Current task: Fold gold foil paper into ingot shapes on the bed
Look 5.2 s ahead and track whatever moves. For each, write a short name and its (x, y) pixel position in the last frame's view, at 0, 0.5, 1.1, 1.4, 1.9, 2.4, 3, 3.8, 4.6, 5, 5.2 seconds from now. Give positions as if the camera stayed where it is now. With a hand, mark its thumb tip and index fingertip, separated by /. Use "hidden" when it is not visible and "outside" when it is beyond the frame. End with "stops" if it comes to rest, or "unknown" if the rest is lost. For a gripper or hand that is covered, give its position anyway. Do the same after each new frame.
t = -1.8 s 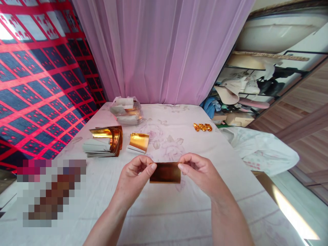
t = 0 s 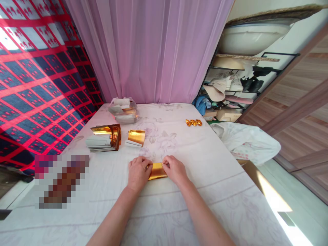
right hand: (166, 165)/(163, 164) (162, 166)/(162, 165) (162, 172)/(162, 165) (164, 175)/(161, 166) (166, 178)/(160, 167) (167, 176)/(160, 166) (162, 177)/(160, 166) (166, 171)/(162, 171) (159, 177)/(158, 178) (164, 178)/(159, 179) (165, 179)/(159, 178)

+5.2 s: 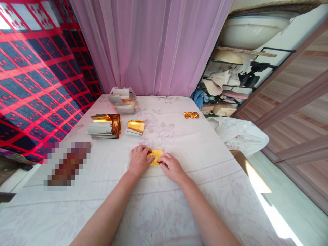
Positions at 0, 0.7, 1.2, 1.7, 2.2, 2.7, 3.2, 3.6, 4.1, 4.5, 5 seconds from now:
left hand: (152, 156)/(151, 152) (152, 163)/(151, 155) (146, 165)/(146, 156) (145, 165)/(148, 161) (145, 165)/(148, 161) (145, 165)/(148, 161) (148, 164)/(148, 161) (151, 163)/(148, 161) (151, 163)/(149, 152) stops
right hand: (163, 164)/(157, 164) (162, 164)/(157, 163) (163, 164)/(157, 163) (159, 163)/(159, 164) (158, 164)/(158, 164) (166, 163)/(165, 164) (167, 163)/(166, 164) (167, 163)/(165, 164) (164, 161)/(159, 154) (156, 163)/(155, 153) (167, 160)/(164, 150)

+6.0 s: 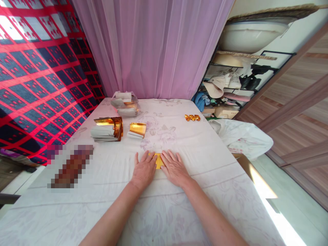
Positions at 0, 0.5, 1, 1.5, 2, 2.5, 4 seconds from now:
left hand: (154, 164)/(159, 158) (152, 168)/(154, 157) (151, 169)/(152, 163) (152, 168)/(151, 166) (151, 166)/(151, 167) (150, 164)/(150, 166) (150, 164)/(148, 169)
right hand: (162, 166)/(160, 155) (161, 166)/(160, 155) (160, 170)/(161, 155) (162, 170)/(162, 166) (166, 164)/(164, 165) (166, 162)/(165, 164) (165, 163)/(167, 166)

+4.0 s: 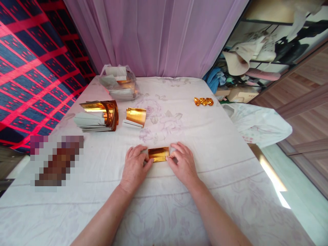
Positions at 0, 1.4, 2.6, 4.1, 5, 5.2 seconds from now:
left hand: (150, 158)/(148, 163) (166, 178)/(164, 164) (167, 178)/(164, 165) (166, 177)/(164, 163) (156, 179)/(156, 165) (155, 179)/(156, 165)
right hand: (169, 156)/(170, 160) (168, 156)/(170, 160) (169, 157)/(167, 158) (171, 153)/(166, 150) (164, 157)/(162, 156) (163, 158)/(162, 157)

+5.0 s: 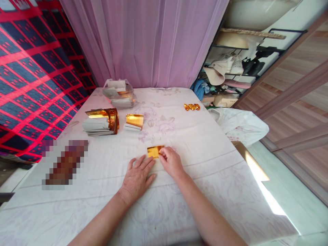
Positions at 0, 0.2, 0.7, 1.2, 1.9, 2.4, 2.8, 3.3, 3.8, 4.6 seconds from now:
right hand: (161, 155)/(159, 154) (160, 156)/(159, 155) (157, 156)/(158, 155) (162, 157)/(158, 156) (163, 156)/(159, 156) (163, 157)/(159, 157) (154, 156)/(157, 156) (164, 156)/(162, 157) (158, 162)/(154, 154) (166, 166)/(165, 154)

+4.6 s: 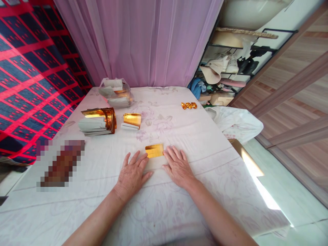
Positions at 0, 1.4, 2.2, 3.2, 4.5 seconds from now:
gold foil paper sheet: (154, 151) (155, 153) (158, 157) (156, 153) (155, 151)
left hand: (151, 171)/(150, 160) (144, 157)/(147, 157) (147, 154)/(145, 154) (156, 163)/(156, 157) (155, 162)/(155, 157)
right hand: (164, 164)/(163, 152) (168, 155)/(162, 154) (166, 151)/(165, 153) (163, 149)/(161, 148) (163, 159)/(161, 158)

